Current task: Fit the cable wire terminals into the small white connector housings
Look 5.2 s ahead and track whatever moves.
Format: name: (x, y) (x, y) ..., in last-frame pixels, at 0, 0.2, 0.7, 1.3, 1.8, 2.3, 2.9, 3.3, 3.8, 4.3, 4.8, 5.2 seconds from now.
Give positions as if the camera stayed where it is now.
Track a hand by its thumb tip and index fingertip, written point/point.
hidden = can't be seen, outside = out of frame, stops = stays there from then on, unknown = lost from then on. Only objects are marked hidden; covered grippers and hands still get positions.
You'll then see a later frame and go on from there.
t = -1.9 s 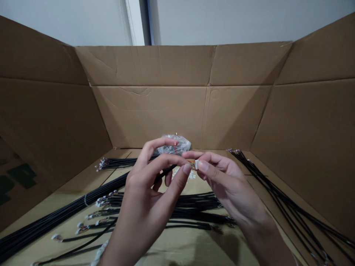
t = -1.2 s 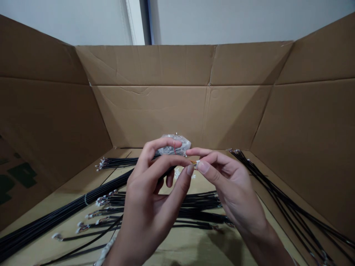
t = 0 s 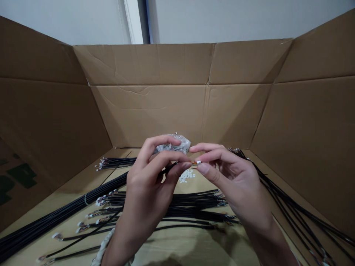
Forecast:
black cable with colored wire ends: (166, 170) (166, 171) (168, 174) (171, 177) (183, 161) (172, 151) (174, 154) (168, 165) (167, 165) (165, 178) (168, 181) (173, 186)
small white connector housing: (199, 163) (198, 160) (199, 161) (200, 164) (207, 154) (202, 149) (196, 144) (194, 144) (197, 146) (208, 160) (216, 172) (224, 187)
left hand: (183, 158)/(191, 164) (185, 160)/(189, 164) (185, 162)/(189, 166) (186, 164)/(191, 170) (191, 163)/(182, 140) (180, 148)/(163, 130) (181, 152)/(169, 132) (178, 154)/(166, 132) (177, 155)/(167, 133) (183, 165)/(179, 141) (185, 175)/(187, 154) (191, 184)/(197, 160)
right hand: (195, 162)/(195, 167) (195, 160)/(197, 165) (195, 161)/(196, 164) (195, 164)/(198, 170) (206, 154)/(205, 157) (212, 147)/(209, 141) (195, 152)/(190, 163) (190, 154)/(186, 164) (197, 153)/(190, 170) (200, 159)/(198, 167) (205, 168)/(207, 171) (210, 189)/(211, 182)

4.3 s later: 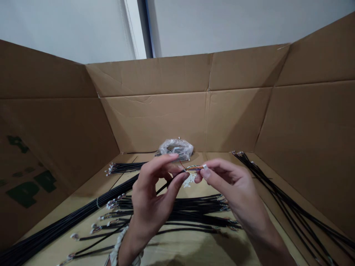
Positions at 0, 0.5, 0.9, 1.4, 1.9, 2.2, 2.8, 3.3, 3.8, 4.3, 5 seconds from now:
black cable with colored wire ends: (166, 185) (169, 189) (174, 193) (179, 203) (176, 197) (173, 193) (193, 190) (168, 189) (183, 176) (180, 169) (189, 181)
small white connector housing: (205, 168) (211, 180) (217, 194) (221, 218) (215, 201) (215, 195) (209, 184) (205, 177) (201, 175) (195, 163) (204, 176)
left hand: (182, 173)/(177, 155) (185, 183)/(183, 167) (190, 191)/(192, 171) (197, 203)/(198, 167) (187, 191)/(184, 159) (183, 191)/(179, 169) (185, 192)/(201, 180) (181, 177)/(167, 151) (185, 176)/(171, 152) (182, 169)/(171, 160) (191, 179)/(181, 172)
right hand: (198, 168)/(195, 175) (201, 177)/(203, 180) (206, 196)/(207, 189) (195, 185)/(202, 184) (187, 175)/(188, 173) (208, 167)/(210, 175) (198, 188)/(201, 194) (200, 185)/(204, 176) (204, 186)/(200, 192) (201, 187)/(192, 188) (203, 183)/(201, 192)

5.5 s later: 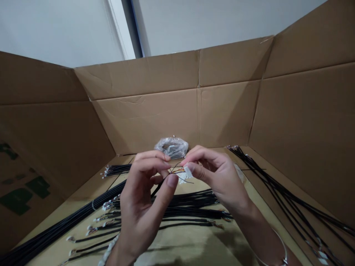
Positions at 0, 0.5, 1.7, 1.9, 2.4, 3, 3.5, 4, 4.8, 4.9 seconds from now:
black cable with colored wire ends: (160, 186) (156, 177) (155, 178) (154, 179) (156, 179) (176, 156) (177, 162) (176, 165) (166, 174) (166, 175)
small white connector housing: (188, 171) (182, 158) (179, 151) (179, 152) (179, 152) (180, 150) (175, 151) (179, 153) (188, 167) (187, 169)
left hand: (173, 172)/(172, 171) (170, 163)/(169, 159) (173, 165)/(178, 164) (170, 165)/(179, 166) (171, 165)/(179, 165) (169, 164)/(179, 160) (167, 165)/(177, 161) (177, 159)/(180, 169) (177, 171)/(182, 176) (176, 172)/(181, 177)
right hand: (181, 165)/(180, 169) (177, 161)/(176, 161) (183, 161)/(176, 164) (181, 162)/(175, 165) (181, 163)/(178, 165) (179, 162)/(183, 160) (178, 165)/(184, 163) (182, 166)/(181, 166) (181, 159)/(192, 173) (180, 160)/(190, 175)

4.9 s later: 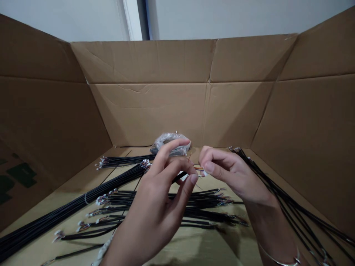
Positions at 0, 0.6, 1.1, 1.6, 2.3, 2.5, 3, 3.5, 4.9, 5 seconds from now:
black cable with colored wire ends: (179, 177) (175, 180) (174, 181) (173, 181) (173, 181) (173, 181) (174, 182) (173, 185) (181, 184) (174, 190)
small white connector housing: (205, 172) (204, 177) (203, 178) (202, 179) (201, 179) (200, 179) (200, 180) (200, 183) (205, 181) (204, 178)
left hand: (192, 174)/(198, 181) (190, 175)/(196, 185) (190, 176)/(197, 185) (190, 176)/(196, 185) (189, 177)/(192, 188) (189, 177)/(194, 186) (189, 177)/(191, 194) (191, 176)/(195, 189) (189, 180)/(198, 184) (189, 179)/(196, 187)
right hand: (199, 161)/(207, 179) (198, 167)/(206, 185) (197, 169)/(204, 184) (198, 172)/(206, 187) (198, 172)/(205, 185) (195, 172)/(203, 186) (196, 173)/(204, 188) (197, 175)/(206, 190) (200, 169)/(210, 189) (202, 170)/(202, 183)

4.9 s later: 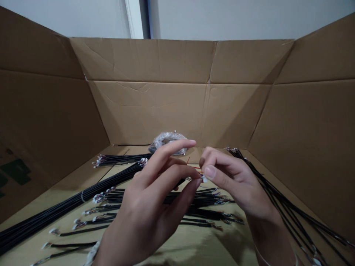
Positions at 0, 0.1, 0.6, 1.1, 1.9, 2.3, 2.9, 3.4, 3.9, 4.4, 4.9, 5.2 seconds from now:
black cable with colored wire ends: (181, 181) (174, 186) (174, 181) (196, 168) (192, 172) (193, 174) (191, 174) (179, 174) (199, 169) (200, 167) (199, 168) (198, 162)
small white connector housing: (205, 178) (204, 175) (200, 173) (201, 167) (196, 167) (195, 167) (193, 169) (200, 166) (202, 166) (202, 166) (201, 168) (201, 165)
left hand: (189, 177)/(197, 181) (189, 176)/(196, 184) (196, 168)/(198, 178) (198, 163)/(200, 176) (196, 165)/(195, 180) (193, 165)/(195, 178) (193, 167)/(194, 178) (188, 166)/(194, 173) (189, 170)/(199, 155) (188, 169)/(198, 170) (184, 164)/(202, 165) (185, 163)/(198, 165)
right hand: (200, 167)/(209, 187) (202, 167)/(202, 180) (199, 174)/(201, 177) (200, 168)/(203, 179) (198, 166)/(199, 178) (197, 166)/(201, 177) (194, 168)/(200, 179) (197, 157)/(205, 172) (202, 160)/(207, 176) (198, 162)/(204, 171) (195, 165)/(206, 175) (195, 161)/(206, 175)

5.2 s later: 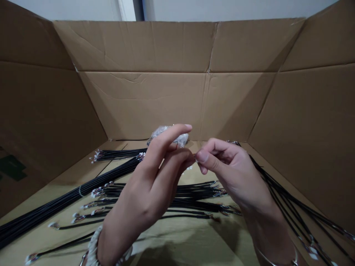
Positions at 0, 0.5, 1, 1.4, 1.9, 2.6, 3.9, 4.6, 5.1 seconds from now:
black cable with colored wire ends: (194, 155) (193, 152) (194, 156) (197, 161) (197, 167) (195, 165) (194, 164) (173, 173) (194, 166)
small white connector housing: (197, 158) (198, 152) (198, 157) (203, 163) (203, 169) (201, 168) (202, 166) (201, 156) (203, 165)
left hand: (180, 157)/(193, 158) (187, 153)/(191, 153) (183, 156)/(207, 156) (184, 161)/(197, 160) (181, 163)/(210, 160) (181, 167)/(195, 161) (182, 170)/(185, 162) (179, 159)/(188, 150) (190, 167)/(199, 175)
right hand: (189, 154)/(203, 168) (194, 146)/(200, 160) (192, 151)/(201, 168) (196, 169)/(197, 159) (199, 174)/(194, 173) (197, 173)/(193, 166) (198, 169)/(191, 163) (198, 159)/(191, 153) (201, 162)/(192, 161)

